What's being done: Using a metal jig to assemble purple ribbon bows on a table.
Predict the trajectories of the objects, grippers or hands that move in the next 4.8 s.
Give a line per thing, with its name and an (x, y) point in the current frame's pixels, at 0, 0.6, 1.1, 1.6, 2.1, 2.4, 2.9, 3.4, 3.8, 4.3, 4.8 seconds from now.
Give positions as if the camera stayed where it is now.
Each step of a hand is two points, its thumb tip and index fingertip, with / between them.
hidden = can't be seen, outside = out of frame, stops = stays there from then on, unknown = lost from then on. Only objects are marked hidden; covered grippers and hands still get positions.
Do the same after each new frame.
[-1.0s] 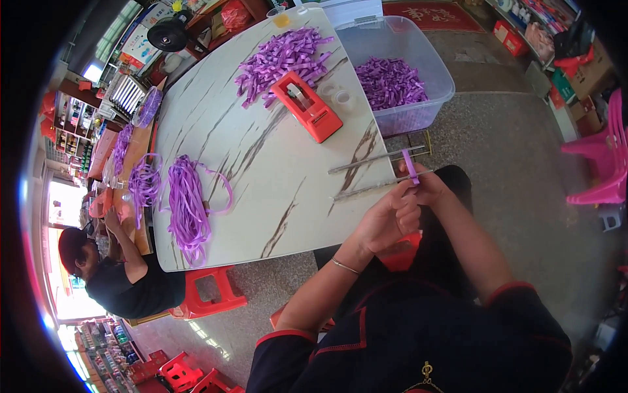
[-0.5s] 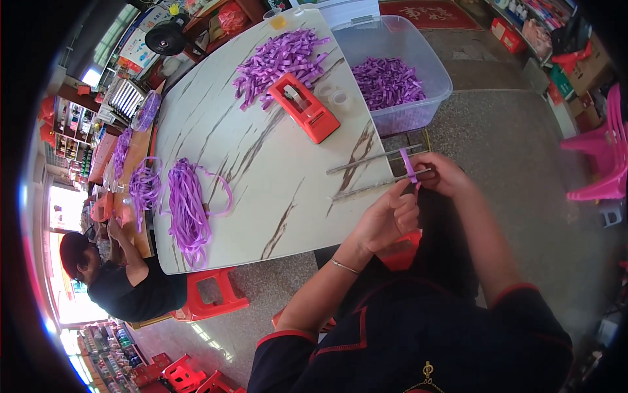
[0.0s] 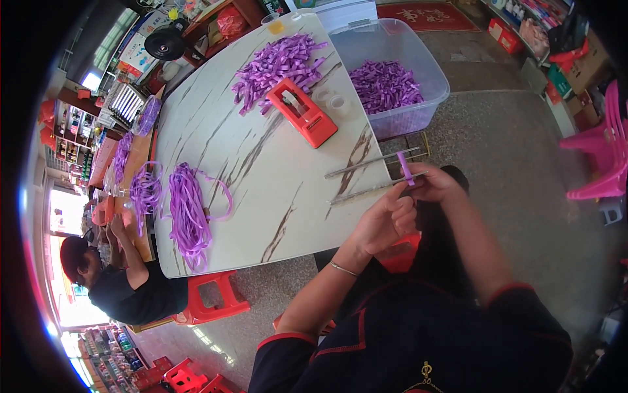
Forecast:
purple ribbon bow: (405, 168) (407, 167) (403, 166) (402, 162) (406, 168) (405, 168) (401, 161) (404, 169) (406, 168) (410, 163) (488, 172)
left hand: (401, 202)/(415, 180) (402, 201)/(416, 181) (400, 199)/(411, 185) (401, 201)/(412, 180) (401, 200)/(411, 185) (400, 202)/(412, 183) (400, 201)/(413, 182) (400, 201)/(412, 183) (393, 196)/(407, 180) (197, 178)/(183, 170) (209, 170)/(197, 169)
right hand: (407, 166)/(403, 172) (416, 156)/(411, 166) (392, 172)/(409, 160) (404, 162)/(413, 163) (409, 160)/(413, 164) (405, 161)/(403, 166) (394, 167)/(399, 169) (406, 161)/(394, 168) (410, 152)/(395, 162) (413, 151)/(408, 159) (482, 156)/(487, 162)

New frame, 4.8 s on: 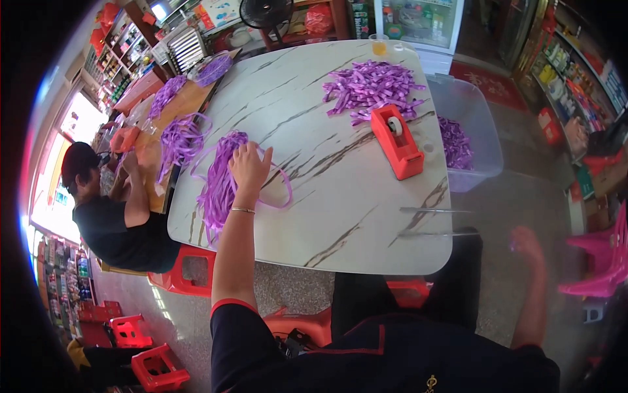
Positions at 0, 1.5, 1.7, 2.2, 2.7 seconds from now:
knotted purple ribbon loop: (286, 183) (403, 266) (435, 281) (464, 268) (467, 264)
left hand: (269, 152)/(256, 146) (410, 274)/(405, 260) (430, 267)/(441, 256) (472, 281)/(479, 270) (475, 271)/(476, 272)
right hand: (512, 233)/(513, 238) (438, 277)/(432, 270) (469, 277)/(466, 277) (491, 261)/(489, 260) (505, 247)/(503, 244)

